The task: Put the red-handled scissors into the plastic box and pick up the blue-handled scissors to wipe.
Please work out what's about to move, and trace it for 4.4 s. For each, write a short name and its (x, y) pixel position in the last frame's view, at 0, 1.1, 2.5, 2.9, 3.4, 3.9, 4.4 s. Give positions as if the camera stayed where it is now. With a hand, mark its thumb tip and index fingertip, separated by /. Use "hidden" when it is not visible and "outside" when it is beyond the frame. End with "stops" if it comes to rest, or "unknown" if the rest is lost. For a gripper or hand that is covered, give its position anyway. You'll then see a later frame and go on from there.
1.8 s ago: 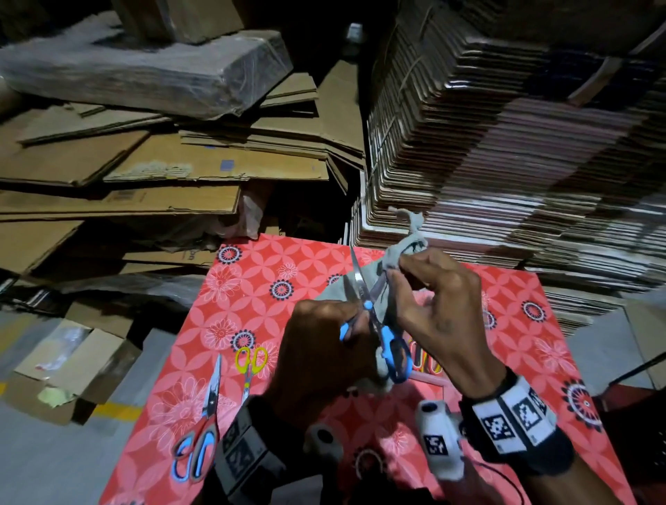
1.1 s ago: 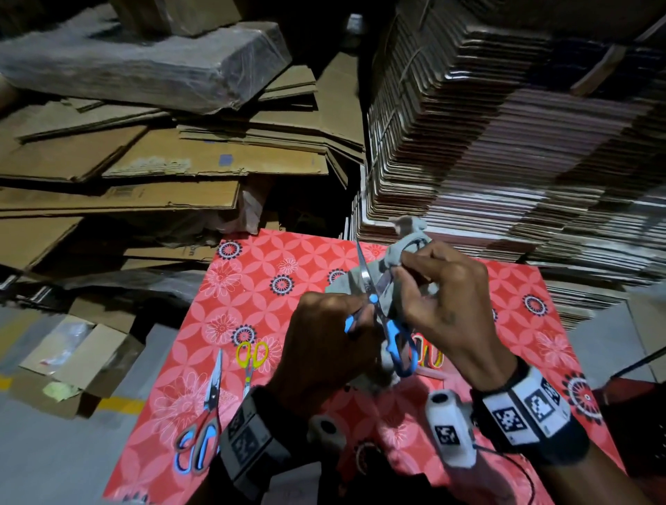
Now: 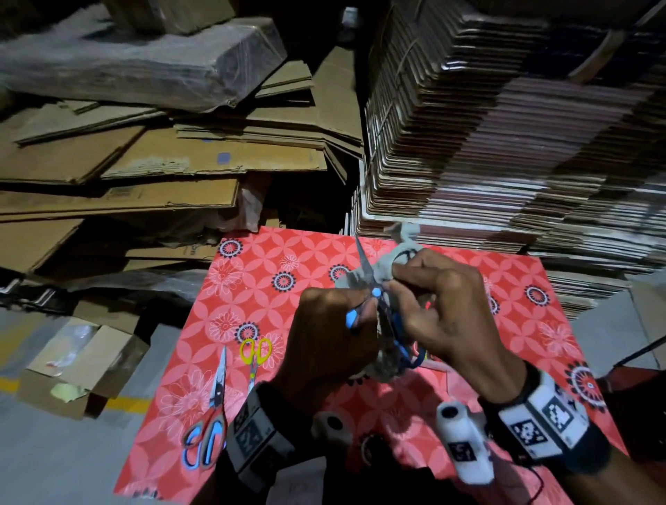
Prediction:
blue-handled scissors: (378, 300) (375, 299) (364, 283) (374, 287) (375, 280) stops
grey-green cloth: (383, 269) (389, 269) (359, 252) (369, 253) (412, 243) (396, 257) (379, 261)
left hand: (368, 298)/(352, 329) (364, 299)/(346, 327) (352, 283)/(339, 315) (363, 289)/(352, 317) (366, 284)/(353, 316) (364, 279)/(337, 318) (362, 286)/(345, 323)
right hand: (394, 283)/(397, 295) (397, 271)/(396, 275) (381, 257)/(376, 237) (388, 248)/(410, 222) (458, 201)/(456, 180) (420, 232)/(425, 204) (392, 238)/(396, 214)

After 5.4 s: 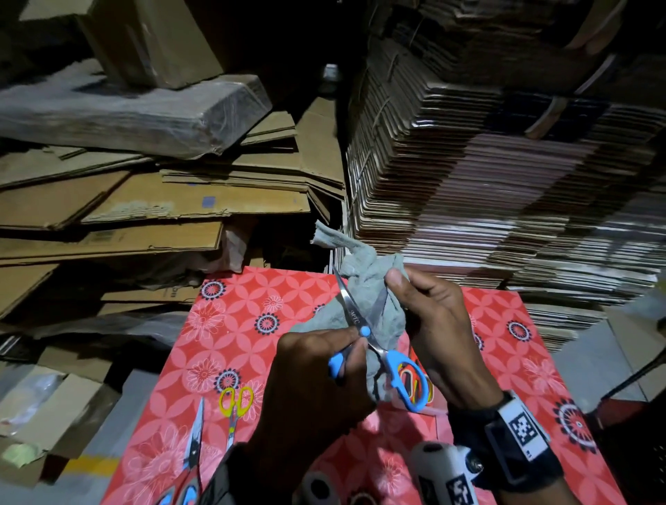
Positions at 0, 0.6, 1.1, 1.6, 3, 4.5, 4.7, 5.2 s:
blue-handled scissors: (367, 335) (365, 337) (370, 332) (362, 332) (341, 319) (372, 321) (387, 324) (411, 337)
grey-green cloth: (366, 297) (366, 294) (372, 302) (390, 313) (350, 375) (350, 355) stops
left hand: (358, 340)/(350, 368) (353, 340)/(334, 379) (361, 337)/(351, 370) (351, 336)/(326, 372) (340, 323)/(345, 350) (361, 323)/(375, 327) (377, 324)/(396, 323) (407, 328)/(423, 338)
right hand: (391, 277)/(370, 277) (384, 293)/(366, 271) (383, 282)/(372, 281) (415, 269)/(391, 274) (370, 308)/(375, 335) (404, 349)/(392, 345) (410, 354)/(402, 346) (431, 351)/(421, 349)

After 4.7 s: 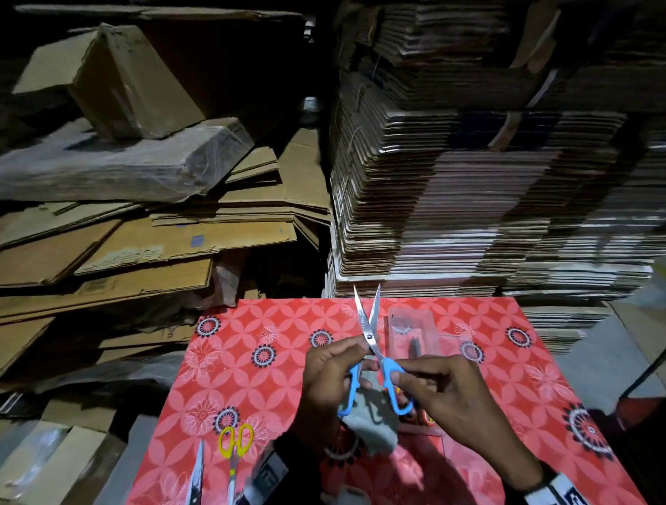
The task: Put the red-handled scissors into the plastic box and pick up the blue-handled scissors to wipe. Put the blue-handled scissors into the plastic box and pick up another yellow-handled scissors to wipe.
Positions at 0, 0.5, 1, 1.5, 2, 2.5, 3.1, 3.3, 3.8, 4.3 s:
blue-handled scissors: (373, 347) (400, 357) (420, 356) (416, 374) (415, 390) stops
yellow-handled scissors: (233, 458) (233, 458) (233, 458) (233, 458) (233, 458) (233, 458) (240, 457) (235, 458) (242, 429) (253, 401)
left hand: (361, 348)/(380, 346) (394, 348)/(411, 358) (406, 365)/(405, 377) (416, 369)/(403, 388) (386, 372)/(393, 382) (290, 397)/(298, 393) (191, 472)/(202, 472) (190, 467)/(195, 480) (187, 431)/(199, 439) (250, 396)/(252, 420)
right hand: (395, 376)/(385, 369) (420, 370)/(408, 369) (436, 367)/(435, 373) (426, 381)/(436, 395) (427, 396)/(436, 402) (309, 414)/(316, 421) (260, 456)/(249, 445) (260, 453)/(259, 449) (258, 444)/(267, 448) (261, 399)/(258, 418)

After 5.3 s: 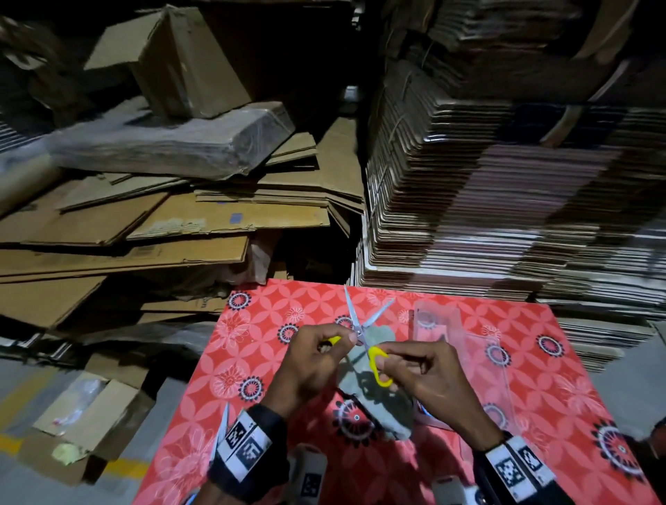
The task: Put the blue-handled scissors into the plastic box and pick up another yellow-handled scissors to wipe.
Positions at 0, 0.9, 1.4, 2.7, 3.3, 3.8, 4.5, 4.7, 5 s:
grey-green cloth: (375, 390) (372, 355) (389, 356) (412, 358) (420, 380) (426, 362) (409, 370) (414, 376) (416, 375)
yellow-handled scissors: (360, 333) (325, 330) (327, 318) (373, 333) (377, 345) (360, 331) (368, 335) (379, 342) (382, 344)
left hand: (353, 333)/(357, 343) (322, 333)/(323, 350) (327, 316)/(317, 345) (372, 337)/(354, 369) (377, 348)/(356, 380) (362, 334)/(352, 370) (365, 334)/(353, 365) (374, 336)/(355, 368) (375, 343)/(361, 372)
right hand: (381, 362)/(376, 352) (359, 392)/(360, 371) (399, 314)/(389, 305) (400, 306)/(398, 298) (400, 328)/(399, 320) (428, 305)/(417, 300) (386, 327)/(386, 319) (390, 329)/(388, 318) (397, 323)/(393, 314)

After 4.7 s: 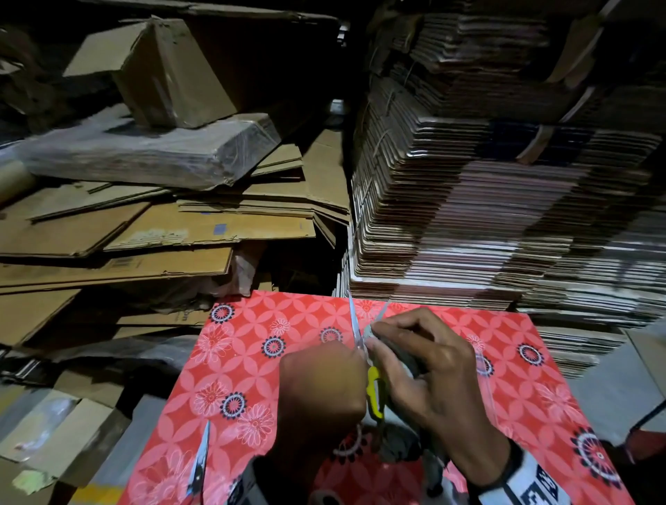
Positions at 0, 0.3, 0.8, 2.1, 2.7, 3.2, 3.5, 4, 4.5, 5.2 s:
grey-green cloth: (400, 390) (401, 389) (414, 387) (411, 414) (414, 411) (417, 391) (418, 393) (417, 397) (411, 407) (407, 397)
left hand: (360, 351)/(340, 384) (361, 358)/(346, 387) (364, 365)/(347, 396) (365, 363)/(346, 395) (367, 361)/(349, 392) (364, 360)/(354, 388) (366, 358)/(352, 388) (358, 347)/(347, 381) (358, 346)/(346, 377) (364, 352)/(351, 379)
right hand: (375, 343)/(373, 333) (382, 336)/(378, 328) (395, 327)/(391, 323) (384, 352)/(378, 348) (384, 350)/(378, 346) (396, 331)/(393, 325) (398, 325)/(397, 318) (404, 336)/(402, 329) (381, 350)/(380, 342) (387, 338)/(379, 334)

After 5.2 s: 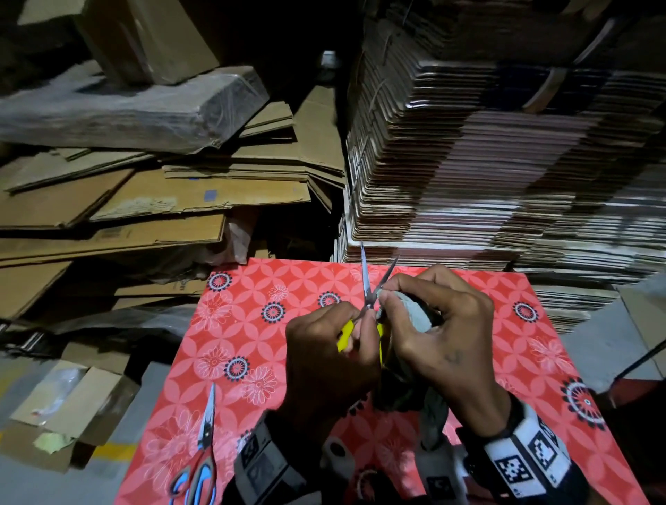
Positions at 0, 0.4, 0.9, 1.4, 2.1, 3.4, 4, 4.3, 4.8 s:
grey-green cloth: (408, 354) (414, 359) (416, 365) (417, 359) (420, 349) (411, 348) (408, 358) (416, 340) (424, 336)
yellow-handled scissors: (369, 307) (372, 313) (373, 315) (374, 320) (375, 320) (363, 315) (365, 312) (368, 323) (367, 315)
left hand: (364, 313)/(351, 339) (368, 317)/(354, 347) (368, 319)/(356, 350) (367, 323)/(350, 353) (366, 325)/(348, 355) (361, 312)/(348, 346) (362, 315)/(339, 349) (362, 327)/(339, 357) (367, 312)/(355, 341)
right hand: (387, 298)/(379, 294) (392, 290)/(386, 291) (392, 295)/(384, 297) (395, 294)/(386, 294) (406, 278)/(399, 280) (393, 279)/(388, 273) (375, 311)/(367, 307) (403, 276)/(401, 269) (420, 277)/(422, 273)

